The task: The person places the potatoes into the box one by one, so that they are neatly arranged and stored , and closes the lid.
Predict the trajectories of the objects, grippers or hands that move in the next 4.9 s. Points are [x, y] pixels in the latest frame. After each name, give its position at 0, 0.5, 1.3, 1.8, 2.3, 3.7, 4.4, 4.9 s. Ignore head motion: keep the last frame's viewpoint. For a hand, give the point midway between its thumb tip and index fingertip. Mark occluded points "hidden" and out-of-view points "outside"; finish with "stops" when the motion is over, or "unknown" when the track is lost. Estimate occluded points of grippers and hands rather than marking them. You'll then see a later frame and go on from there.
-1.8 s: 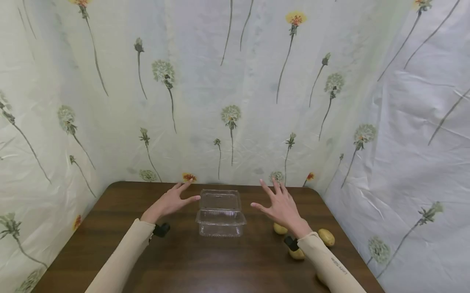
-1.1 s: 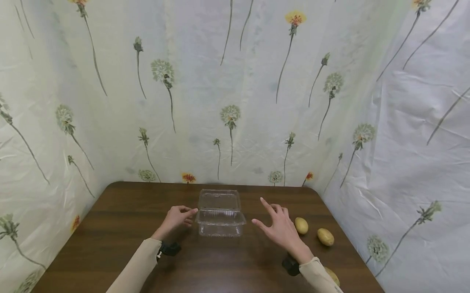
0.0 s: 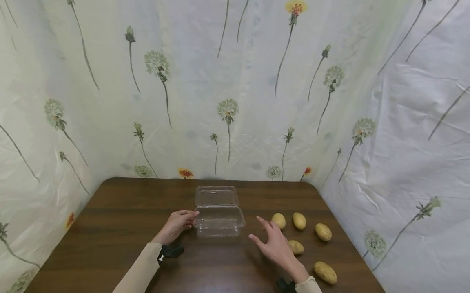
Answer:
right hand: [261, 222] [266, 227] [275, 227] [286, 223] [298, 220] [301, 237] [298, 241] [298, 242]

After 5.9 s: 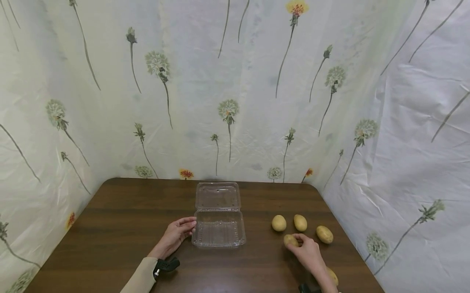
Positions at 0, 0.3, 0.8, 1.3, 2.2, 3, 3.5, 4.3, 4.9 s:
small brownish potato: [292, 242] [289, 237] [281, 231] [276, 225] [258, 217] [240, 211] [230, 208] [218, 209] [213, 213]
right hand: [296, 236] [294, 231] [287, 224] [283, 219] [265, 212] [247, 206] [238, 203] [226, 205] [222, 208]

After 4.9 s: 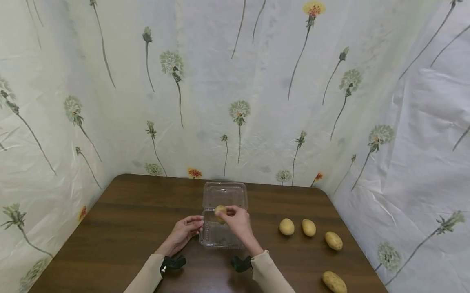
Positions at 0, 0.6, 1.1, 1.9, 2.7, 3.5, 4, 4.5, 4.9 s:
small brownish potato: [221, 213] [217, 218] [214, 220] [213, 223] stops
right hand: [230, 208] [226, 213] [224, 216] [222, 218] [222, 219] [223, 219] [224, 218] stops

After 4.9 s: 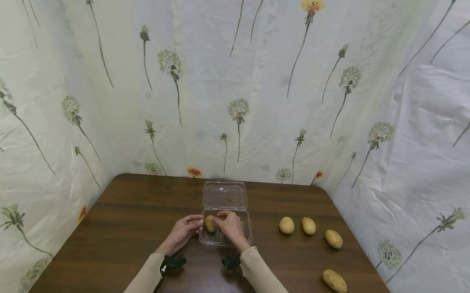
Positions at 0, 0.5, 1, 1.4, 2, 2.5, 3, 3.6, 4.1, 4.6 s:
right hand: [224, 214] [223, 211] [226, 212] [231, 212] [238, 212] [247, 212] [261, 211] [276, 209] [284, 206] [294, 203]

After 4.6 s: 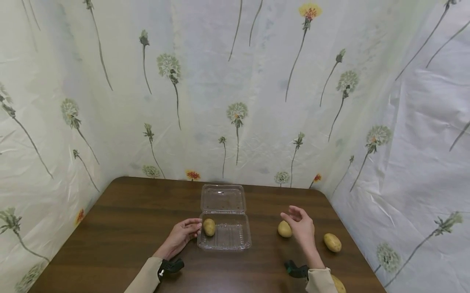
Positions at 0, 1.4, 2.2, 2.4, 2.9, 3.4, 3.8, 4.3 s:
right hand: [292, 206] [294, 219] [293, 223] stops

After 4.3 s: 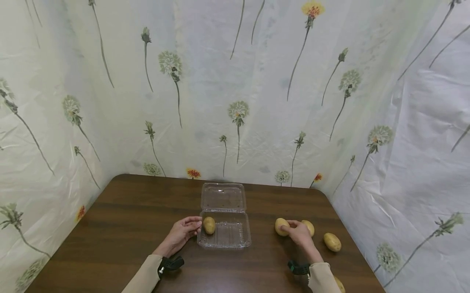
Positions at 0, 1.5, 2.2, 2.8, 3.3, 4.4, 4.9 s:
pale yellow potato: [282, 227] [274, 216] [263, 210] [248, 210] [238, 212] [226, 220] [223, 222]
right hand: [291, 221] [282, 212] [272, 205] [257, 205] [248, 207] [235, 215] [232, 218]

